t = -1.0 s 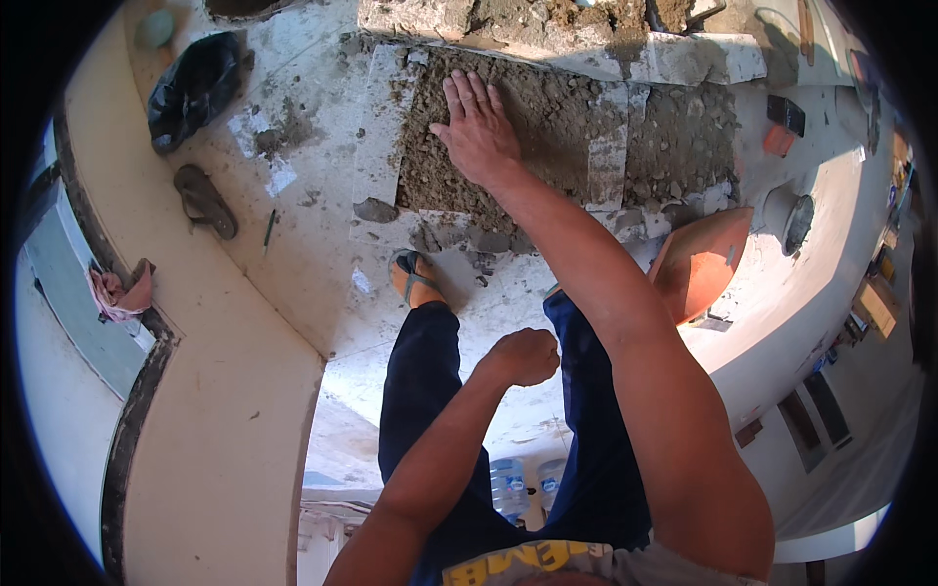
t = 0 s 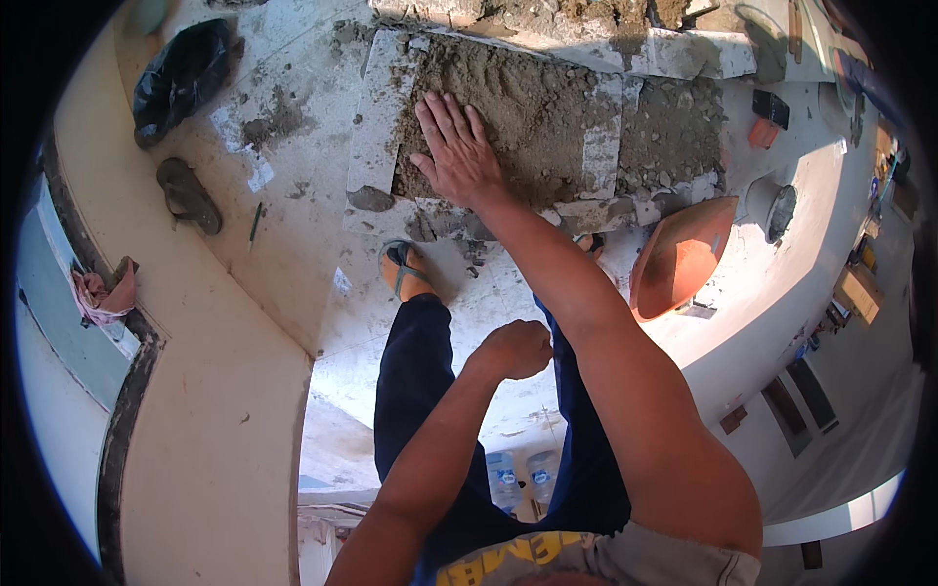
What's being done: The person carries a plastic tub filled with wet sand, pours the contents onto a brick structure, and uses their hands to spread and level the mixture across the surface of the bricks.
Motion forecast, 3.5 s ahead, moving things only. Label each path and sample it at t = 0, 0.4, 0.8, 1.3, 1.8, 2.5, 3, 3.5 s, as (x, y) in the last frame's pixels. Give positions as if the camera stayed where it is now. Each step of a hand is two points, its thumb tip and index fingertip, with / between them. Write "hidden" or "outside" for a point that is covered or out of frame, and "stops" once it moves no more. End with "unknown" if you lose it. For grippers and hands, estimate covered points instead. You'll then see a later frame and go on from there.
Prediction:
left hand: (544, 350)/(537, 355) (544, 350)/(535, 357) (547, 350)/(537, 358) (549, 344)/(539, 353) (540, 324)/(534, 330) (563, 4)/outside outside (398, 422)/(389, 414)
right hand: (417, 155)/(426, 105) (495, 130)/(485, 94) (472, 215)/(452, 188) (520, 151)/(527, 111) (516, 114)/(553, 83) (625, 18)/outside (668, 209)/(703, 196) (619, 260)/(627, 252)

